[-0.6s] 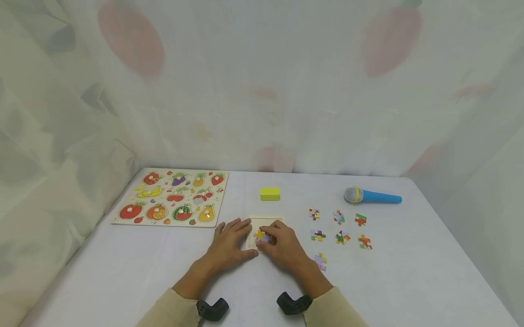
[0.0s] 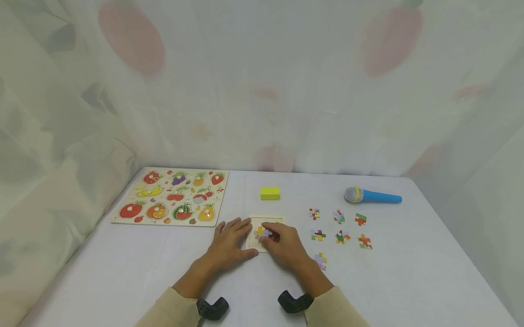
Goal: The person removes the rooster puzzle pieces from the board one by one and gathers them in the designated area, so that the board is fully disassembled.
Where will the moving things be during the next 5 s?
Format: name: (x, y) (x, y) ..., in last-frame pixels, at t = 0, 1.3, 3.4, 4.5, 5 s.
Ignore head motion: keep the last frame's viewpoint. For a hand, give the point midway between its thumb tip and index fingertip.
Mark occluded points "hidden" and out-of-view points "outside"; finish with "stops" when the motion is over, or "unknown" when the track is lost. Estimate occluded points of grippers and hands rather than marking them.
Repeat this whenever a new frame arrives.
yellow and purple puzzle piece: (262, 233) (274, 221) (343, 257) stops
right hand: (255, 233) (270, 222) (343, 255) (317, 230) (275, 226)

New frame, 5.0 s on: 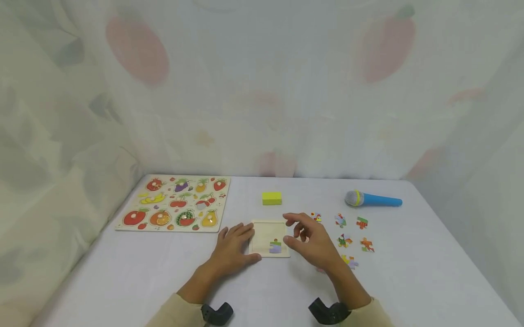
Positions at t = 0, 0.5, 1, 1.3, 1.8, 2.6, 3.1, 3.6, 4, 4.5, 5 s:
green and purple puzzle piece: (276, 246) (276, 246) (276, 245) (275, 245) (276, 246) (276, 247) (275, 240) (296, 233) (337, 236) (380, 249) (377, 261)
right hand: (277, 229) (268, 235) (268, 241) (267, 241) (266, 242) (263, 251) (266, 240) (287, 233) (331, 239) (371, 250) (370, 262)

